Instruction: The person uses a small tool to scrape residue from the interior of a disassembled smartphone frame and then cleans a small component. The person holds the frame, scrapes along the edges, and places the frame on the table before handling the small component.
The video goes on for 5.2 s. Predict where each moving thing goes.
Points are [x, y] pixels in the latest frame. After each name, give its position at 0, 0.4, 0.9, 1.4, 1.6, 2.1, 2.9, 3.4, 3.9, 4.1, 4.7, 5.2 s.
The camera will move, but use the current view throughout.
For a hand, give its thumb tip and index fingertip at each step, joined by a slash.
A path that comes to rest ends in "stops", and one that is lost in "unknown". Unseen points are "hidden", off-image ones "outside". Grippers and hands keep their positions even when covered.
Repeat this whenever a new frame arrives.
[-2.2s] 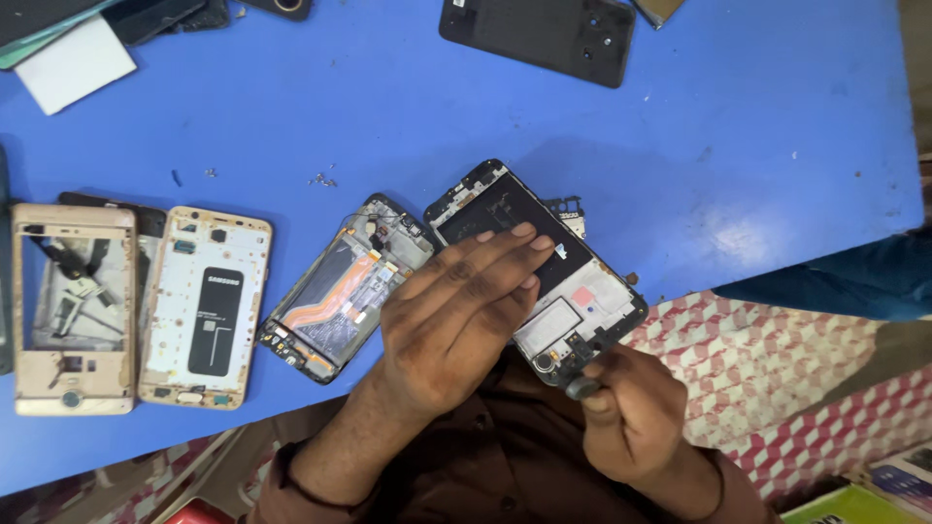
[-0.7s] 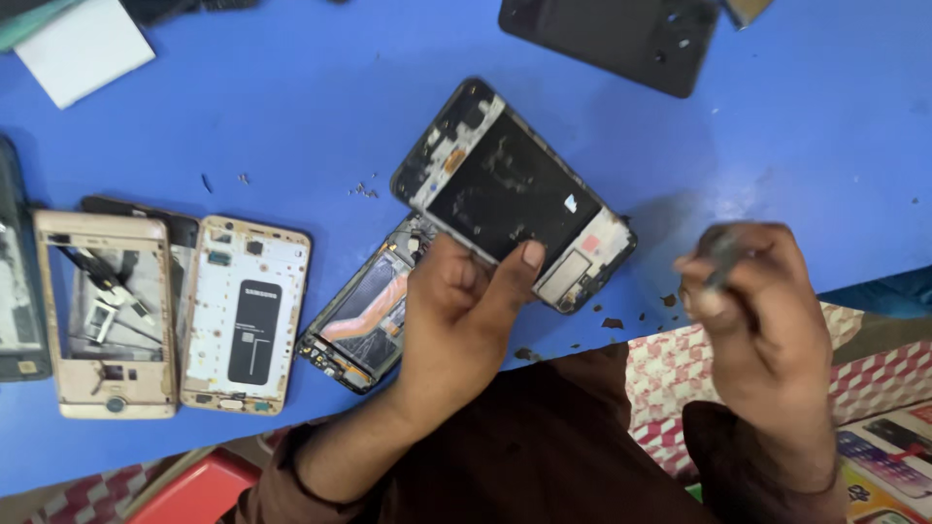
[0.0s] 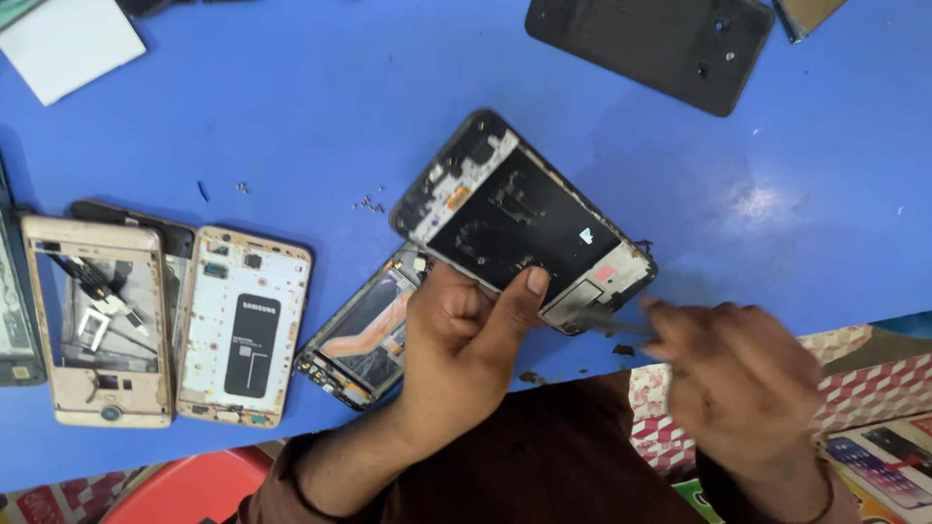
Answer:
black and silver smartphone mid-frame: [521, 221] [518, 224] [506, 231] [495, 229] [497, 229] [488, 230] [501, 225] [504, 223] [497, 226] [495, 220] [501, 234] [501, 241]
grey and white toothbrush: [651, 335] [784, 293] [675, 336] [723, 305] [721, 330] [694, 312] [636, 362] [656, 380] [664, 367] [621, 365] [731, 321] [736, 310]
left hand: [530, 281]/[531, 263] [529, 280]/[530, 271] [516, 284]/[519, 277] [507, 286]/[510, 276] [508, 286]/[510, 278] [509, 289]/[511, 292] [505, 283]/[510, 265] [511, 288]/[513, 270] [509, 288]/[518, 284] [512, 286]/[519, 294] [512, 292]/[522, 281] [523, 300]/[527, 286]
right hand: [695, 309]/[681, 286] [756, 310]/[743, 277] [684, 334]/[684, 314] [722, 312]/[722, 283] [730, 327]/[738, 292] [683, 326]/[696, 305] [623, 354]/[641, 331] [657, 370]/[671, 348] [653, 362]/[666, 341] [636, 372]/[653, 350] [701, 337]/[707, 330] [723, 320]/[735, 298]

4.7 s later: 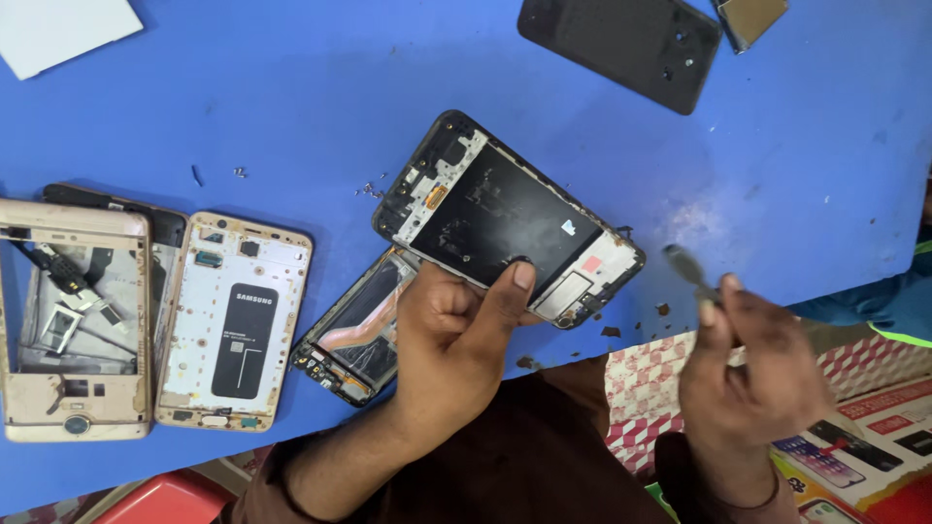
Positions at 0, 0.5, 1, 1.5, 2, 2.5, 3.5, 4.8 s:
black and silver smartphone mid-frame: [507, 220] [509, 225] [672, 380] [633, 316] [612, 321] [607, 319] [577, 271] [520, 261]
grey and white toothbrush: [711, 295] [716, 284] [858, 308] [785, 265] [701, 277] [721, 290] [596, 355] [605, 341]
left hand: [521, 273]/[527, 264] [533, 279]/[533, 268] [660, 403]/[713, 357] [591, 321]/[598, 264] [576, 318]/[586, 244] [565, 317]/[574, 247] [497, 276]/[555, 207] [423, 320]/[556, 219]
right hand: [686, 311]/[690, 306] [705, 294]/[714, 273] [738, 333]/[724, 300] [747, 284]/[779, 230] [724, 294]/[712, 272] [721, 316]/[709, 295] [595, 352]/[573, 346] [639, 336]/[617, 332]

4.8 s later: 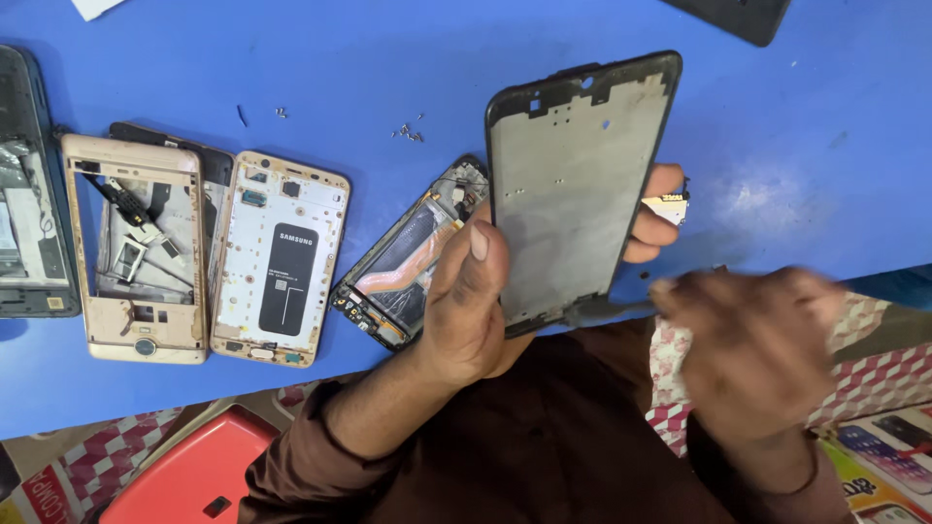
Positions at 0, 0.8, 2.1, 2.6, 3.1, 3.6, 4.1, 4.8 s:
black and silver smartphone mid-frame: [575, 196] [630, 227] [674, 282] [806, 221] [886, 183] [799, 167] stops
grey and white toothbrush: [652, 309] [657, 280] [898, 276] [851, 296] [831, 317] [806, 342] [821, 318] [732, 230]
left hand: [474, 237]/[616, 164] [564, 215]/[639, 163] [633, 275]/[651, 280] [665, 349]/[659, 278] [569, 302]/[562, 280] [579, 310]/[573, 285] [573, 306]/[568, 284] [577, 325]/[568, 301]
right hand: [691, 307]/[667, 300] [685, 271]/[695, 270] [842, 275]/[874, 245] [920, 250]/[892, 236] [889, 216]/[874, 234] [797, 258]/[813, 258] [788, 267]/[799, 255] [682, 225]/[700, 194]

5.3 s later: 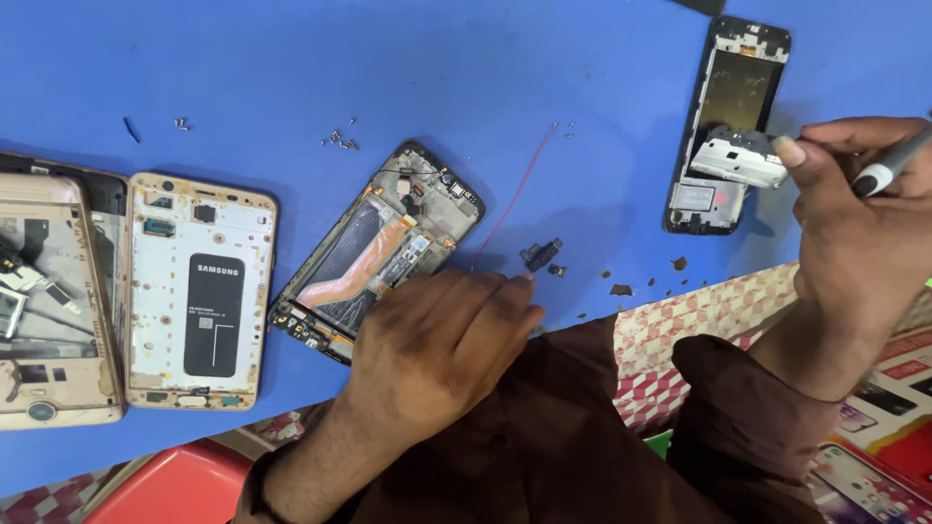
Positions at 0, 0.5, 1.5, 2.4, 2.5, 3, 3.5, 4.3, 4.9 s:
grey and white toothbrush: [900, 157] [890, 192] [706, 280] [652, 298] [686, 258] [647, 299] [701, 301] [632, 302] [640, 320]
small black camera module: [540, 255] [572, 266] [577, 272] [555, 277] [554, 280] [560, 281] [612, 306] [568, 289] [577, 281]
left hand: [533, 314]/[517, 289] [564, 307]/[554, 267] [556, 290]/[558, 277] [539, 301]/[553, 267] [535, 300]/[551, 267] [545, 305]/[560, 270] [581, 338]/[600, 301] [550, 304]/[557, 264] [554, 300]/[561, 263]
right hand: [789, 149]/[820, 146] [826, 160]/[850, 142] [693, 296]/[720, 253] [658, 294]/[649, 282] [677, 286]/[672, 273] [648, 299]/[651, 296] [667, 329]/[651, 269] [637, 307]/[632, 294] [649, 313]/[627, 304]

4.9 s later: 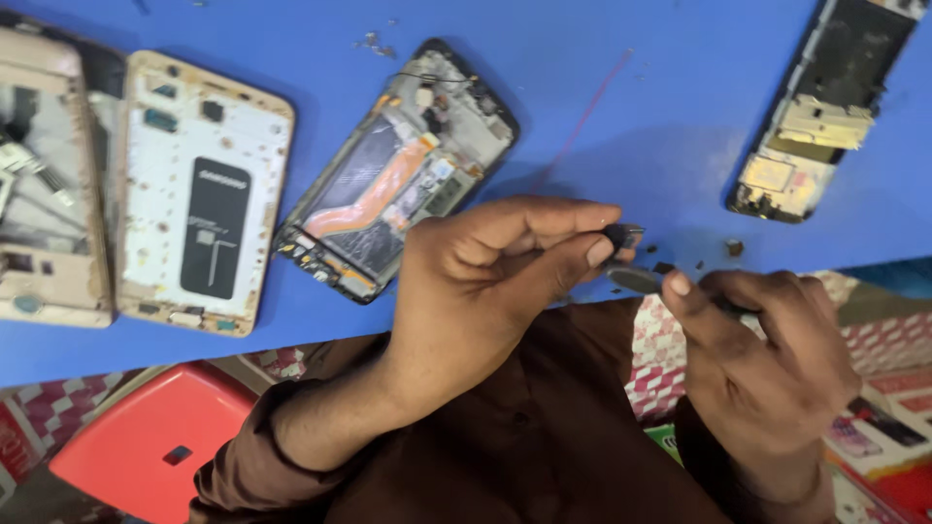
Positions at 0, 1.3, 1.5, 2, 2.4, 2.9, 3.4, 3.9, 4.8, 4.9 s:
grey and white toothbrush: [681, 293] [684, 282] [662, 268] [719, 296] [735, 314] [753, 302] [670, 301] [693, 291] [773, 263] [764, 273]
small black camera module: [620, 237] [595, 224] [608, 232] [586, 226] [622, 264] [622, 268] [619, 266] [626, 260] stops
left hand: [592, 255]/[606, 213] [562, 249]/[586, 186] [580, 263]/[602, 201] [563, 254]/[581, 189] [593, 278]/[610, 246] [593, 287]/[598, 258] [584, 284]/[607, 249] stops
right hand: [690, 288]/[672, 270] [681, 274]/[679, 257] [672, 272]/[672, 251] [686, 283]/[719, 247] [628, 300]/[658, 272] [700, 313]/[683, 267] [660, 290]/[666, 266] [692, 289]/[689, 257] [741, 277]/[720, 285] [738, 282]/[716, 277]

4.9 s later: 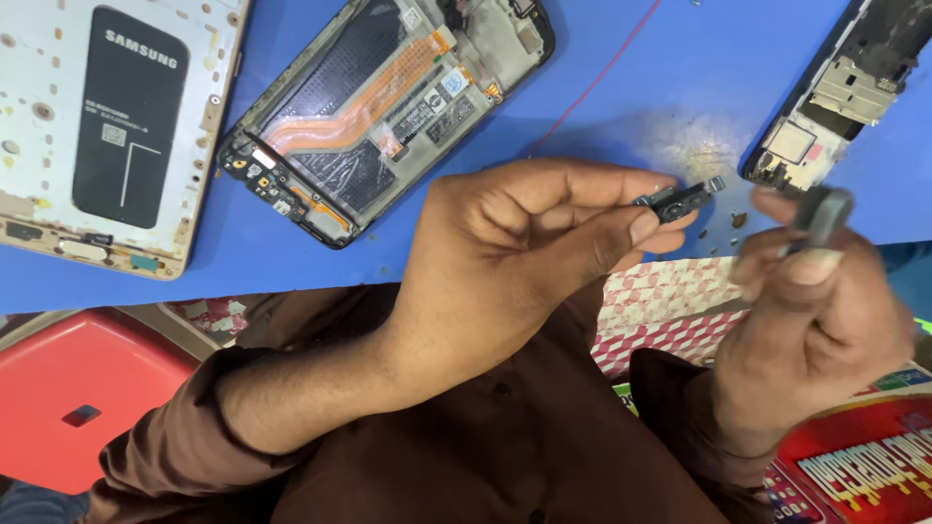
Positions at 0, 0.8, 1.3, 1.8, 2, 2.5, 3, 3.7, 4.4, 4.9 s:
grey and white toothbrush: [815, 240] [716, 258] [827, 216] [778, 237] [728, 250] [741, 235] [751, 227] [760, 240] outside outside
small black camera module: [679, 202] [684, 190] [682, 195] [684, 192] [690, 190] [687, 190] [688, 196] [694, 208] [741, 269] [883, 221]
left hand: [632, 227]/[655, 187] [644, 229]/[644, 151] [638, 229]/[648, 163] [637, 232]/[652, 177] [642, 229]/[656, 187] [643, 227]/[661, 178] [644, 230]/[663, 181] [646, 245]/[672, 181] [692, 283]/[708, 240] [740, 290]/[760, 230]
right hand: [797, 246]/[746, 246] [732, 255]/[734, 233] [808, 234]/[794, 211] [782, 242]/[760, 222] [734, 234]/[731, 215] [738, 232]/[724, 219] [743, 232]/[732, 226] [757, 237]/[756, 218] [877, 289]/[929, 229] [858, 235]/[877, 231]

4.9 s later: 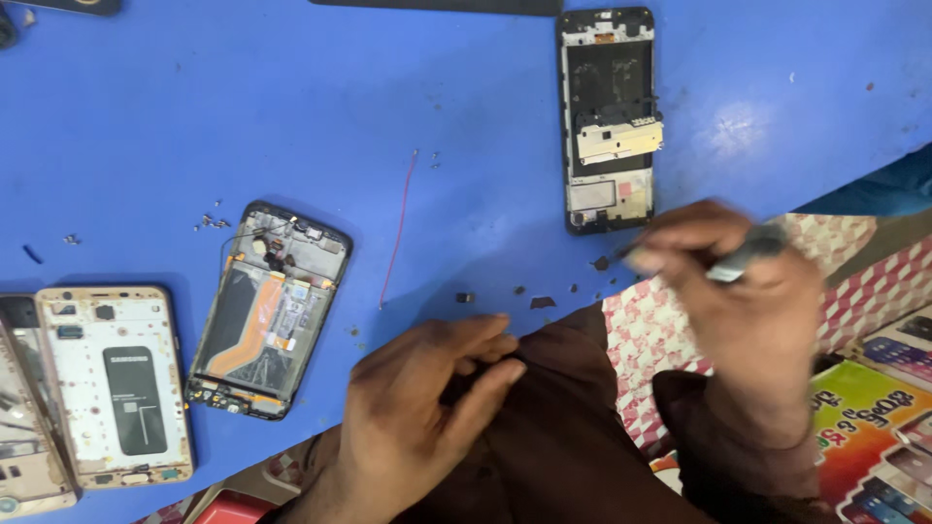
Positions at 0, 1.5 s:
grey and white toothbrush: [738, 259] [709, 264]
small black camera module: [626, 253] [584, 199]
left hand: [507, 363]/[484, 322] [431, 326]/[433, 292]
right hand: [637, 260]/[643, 255] [738, 270]/[674, 231]

